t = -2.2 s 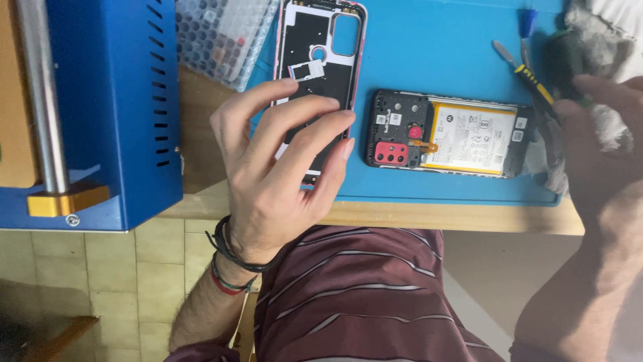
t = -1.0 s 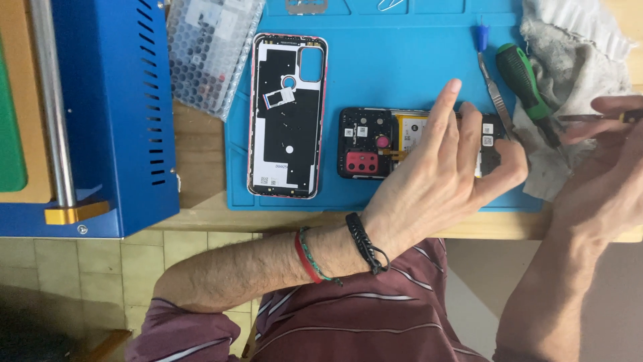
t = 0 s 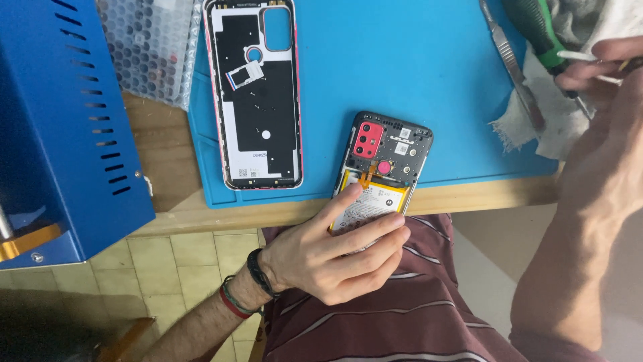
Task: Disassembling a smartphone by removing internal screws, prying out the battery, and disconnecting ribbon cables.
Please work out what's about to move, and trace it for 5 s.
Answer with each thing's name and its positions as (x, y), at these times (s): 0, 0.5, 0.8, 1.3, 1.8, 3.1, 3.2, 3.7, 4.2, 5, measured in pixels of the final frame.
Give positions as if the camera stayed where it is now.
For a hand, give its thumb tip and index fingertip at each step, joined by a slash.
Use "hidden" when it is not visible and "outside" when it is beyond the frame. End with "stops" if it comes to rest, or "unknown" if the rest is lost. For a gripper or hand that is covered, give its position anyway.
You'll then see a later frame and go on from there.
opened smartphone body: (377, 191) (377, 186) (379, 184) (387, 180) (388, 183) (383, 197) (383, 197) (387, 188) (388, 183) (388, 181)
yellow and black pry tool: (634, 65) (583, 136) (559, 169) (536, 200) (533, 203) (552, 190) (552, 190) (555, 179) (523, 230) (474, 247)
black motherboard cover with red camera bezel: (389, 147) (390, 141) (391, 140) (396, 140) (397, 141) (396, 139) stops
pink fingerprint sensor with orange ribbon cable: (380, 169) (379, 164) (381, 164) (389, 165) (390, 166) (382, 160) (382, 160) (388, 163) stops
white phone battery with yellow edges: (369, 208) (367, 205) (372, 202) (381, 202) (383, 203) (375, 214) (375, 215) (381, 209) (386, 203) (385, 202)
left hand: (391, 256)/(401, 250) (400, 249)/(405, 255) (405, 244)/(407, 247) (403, 244)/(409, 241) (403, 245)/(410, 241) (425, 278)/(424, 277) (426, 279)/(425, 278) (428, 257)/(421, 263) (426, 243)/(427, 238) (423, 243)/(425, 237)
right hand: (642, 74)/(605, 59) (556, 130)/(572, 120) (525, 162)/(539, 149) (498, 186)/(491, 195) (488, 184)/(500, 189) (520, 187)/(528, 165) (521, 187)/(517, 166) (519, 168)/(499, 165) (484, 214)/(602, 225) (437, 222)/(476, 233)

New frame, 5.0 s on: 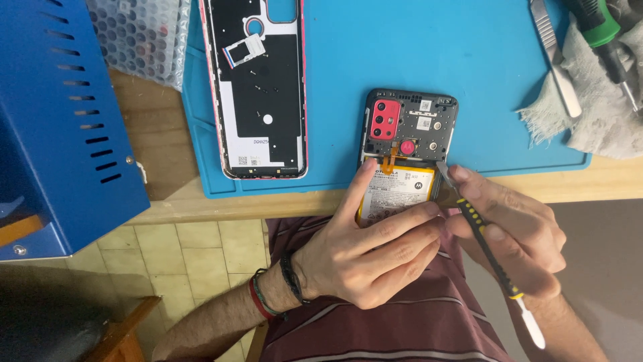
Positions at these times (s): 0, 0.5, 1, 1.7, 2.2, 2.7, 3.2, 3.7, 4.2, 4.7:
opened smartphone body: (400, 176) (398, 175) (409, 169) (420, 170) (419, 169) (417, 169) (411, 171) stops
yellow and black pry tool: (489, 248) (468, 244) (465, 235) (489, 233) (477, 232) (477, 234) (572, 140) (560, 159) (597, 98) (586, 64)
black motherboard cover with red camera bezel: (410, 124) (410, 122) (414, 110) (438, 107) (436, 108) (436, 109) stops
pink fingerprint sensor with orange ribbon cable: (403, 152) (401, 150) (402, 139) hidden hidden hidden hidden hidden hidden hidden
white phone battery with yellow edges: (396, 198) (396, 198) (410, 199) (425, 201) (423, 203) (420, 205) (414, 205) (414, 206) stops
left hand: (436, 244)/(438, 237) (434, 251)/(435, 246) (443, 284)/(425, 222) (454, 128)/(454, 94) (447, 123)/(458, 103) (460, 129)/(461, 105) (452, 126)/(416, 142) (457, 129)/(417, 143) (447, 127)/(418, 143) (456, 131)/(416, 142)
right hand: (449, 219)/(494, 235) (470, 227)/(467, 211) (463, 213)/(470, 220) (459, 201)/(491, 213) (466, 205)/(472, 196) (466, 207)/(471, 205) (515, 123)/(572, 117) (505, 143)/(536, 139) (531, 96)/(586, 79) (528, 77)/(556, 54)

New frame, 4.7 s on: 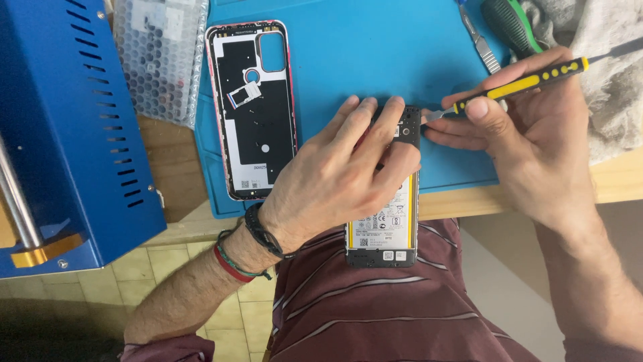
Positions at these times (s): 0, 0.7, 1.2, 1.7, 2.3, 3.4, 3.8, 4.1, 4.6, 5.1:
opened smartphone body: (383, 184) (371, 183) (364, 186) (367, 186) (366, 188) (350, 195) (352, 191) (354, 189) (359, 186) (350, 186)
yellow and black pry tool: (517, 86) (516, 87) (515, 87) (523, 86) (467, 92) outside (438, 15) (536, 30) (486, 65) (426, 77)
black motherboard cover with red camera bezel: (396, 131) (377, 133) (378, 135) (386, 135) (390, 139) (244, 71) (238, 77) stops
white phone battery with yellow edges: (383, 212) (370, 208) (366, 210) (368, 211) (367, 212) (352, 216) (355, 212) (357, 209) (362, 208) (354, 207)
left hand: (418, 146)/(386, 157) (333, 142)/(317, 122) (377, 150)/(365, 147) (387, 158)/(372, 117) (386, 166)/(384, 92) (357, 242)/(359, 235) (357, 236)/(358, 231) (360, 236)/(361, 231) (362, 233)/(365, 227) (358, 238)/(361, 226)
right hand: (473, 99)/(495, 80) (473, 90)/(497, 79) (474, 89)/(482, 87) (485, 94)/(484, 86) (426, 117)/(425, 88) (271, 40)/(268, 16) unknown

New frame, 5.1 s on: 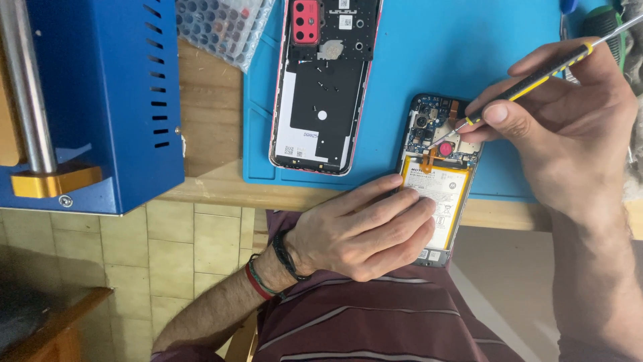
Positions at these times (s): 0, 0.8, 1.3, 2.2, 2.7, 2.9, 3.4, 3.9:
yellow and black pry tool: (529, 82) (513, 78) (530, 80) (503, 68) (589, 61) (559, 129) (481, 153) (361, 72)
pink fingerprint sensor with orange ribbon cable: (440, 153) (440, 153) (440, 153) (440, 153) (440, 153) (440, 153) (425, 164) (323, 109)
right hand: (486, 106)/(521, 73) (474, 104)/(519, 61) (487, 99)/(552, 54) (462, 86)/(501, 36) (551, 75)/(540, 75) (531, 145)/(519, 124) (452, 168)/(449, 148) (321, 107)/(336, 82)

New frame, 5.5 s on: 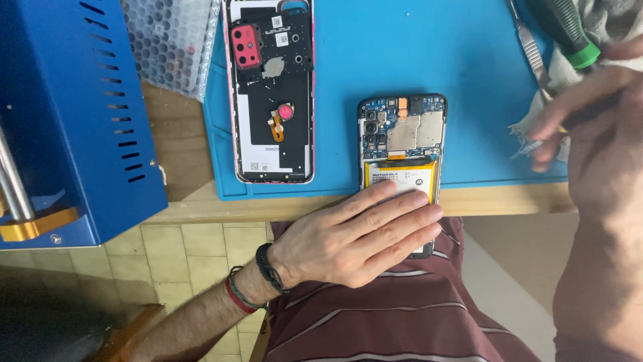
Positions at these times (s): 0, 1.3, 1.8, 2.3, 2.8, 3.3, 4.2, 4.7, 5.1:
yellow and black pry tool: (588, 113) (495, 60) (495, 62) (493, 61) (495, 61) (524, 85) (492, 65) (558, 61) (489, 167)
left hand: (412, 243)/(440, 221) (401, 240)/(429, 216) (400, 242)/(428, 217) (400, 240)/(429, 218) (400, 240)/(428, 218) (400, 237)/(429, 217) stops
right hand: outside/(608, 57) (458, 85)/(484, 58) (454, 89)/(477, 63) (453, 91)/(473, 64) (461, 91)/(477, 65) (478, 107)/(502, 79) (458, 85)/(494, 43) (522, 74)/(530, 59) (439, 170)/(435, 143)

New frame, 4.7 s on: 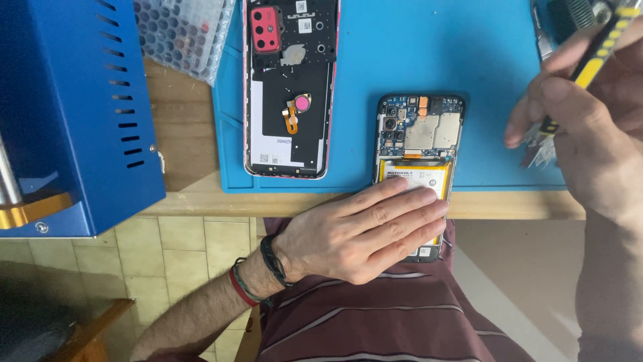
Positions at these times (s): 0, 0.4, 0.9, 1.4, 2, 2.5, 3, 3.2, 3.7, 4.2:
opened smartphone body: (415, 176) (416, 178) (416, 178) (415, 178) (424, 179) (429, 181) (432, 131) (446, 135) (440, 138) (447, 153)
yellow and black pry tool: (588, 68) (510, 170) (493, 166) (571, 98) (560, 75) (577, 72) outside outside outside outside
white phone battery with yellow edges: (413, 198) (414, 200) (414, 201) (412, 200) (424, 200) (433, 190) (457, 138) (469, 150) (457, 149) (465, 164)
left hand: (422, 232)/(447, 219) (421, 235)/(446, 219) (423, 235)/(445, 218) (423, 242)/(450, 220) (459, 251)/(455, 238) (488, 248)/(491, 227) (500, 232)/(521, 131) (471, 217)/(503, 90) (407, 182)/(418, 72) (430, 189)/(431, 100)
right hand: (551, 79)/(559, 65) (458, 171)/(455, 142) (449, 182)/(459, 151) (535, 114)/(550, 79) (538, 77)/(560, 57) (562, 72)/(582, 55) (640, 68)/outside (636, 67)/outside (637, 64)/outside outside/(630, 106)

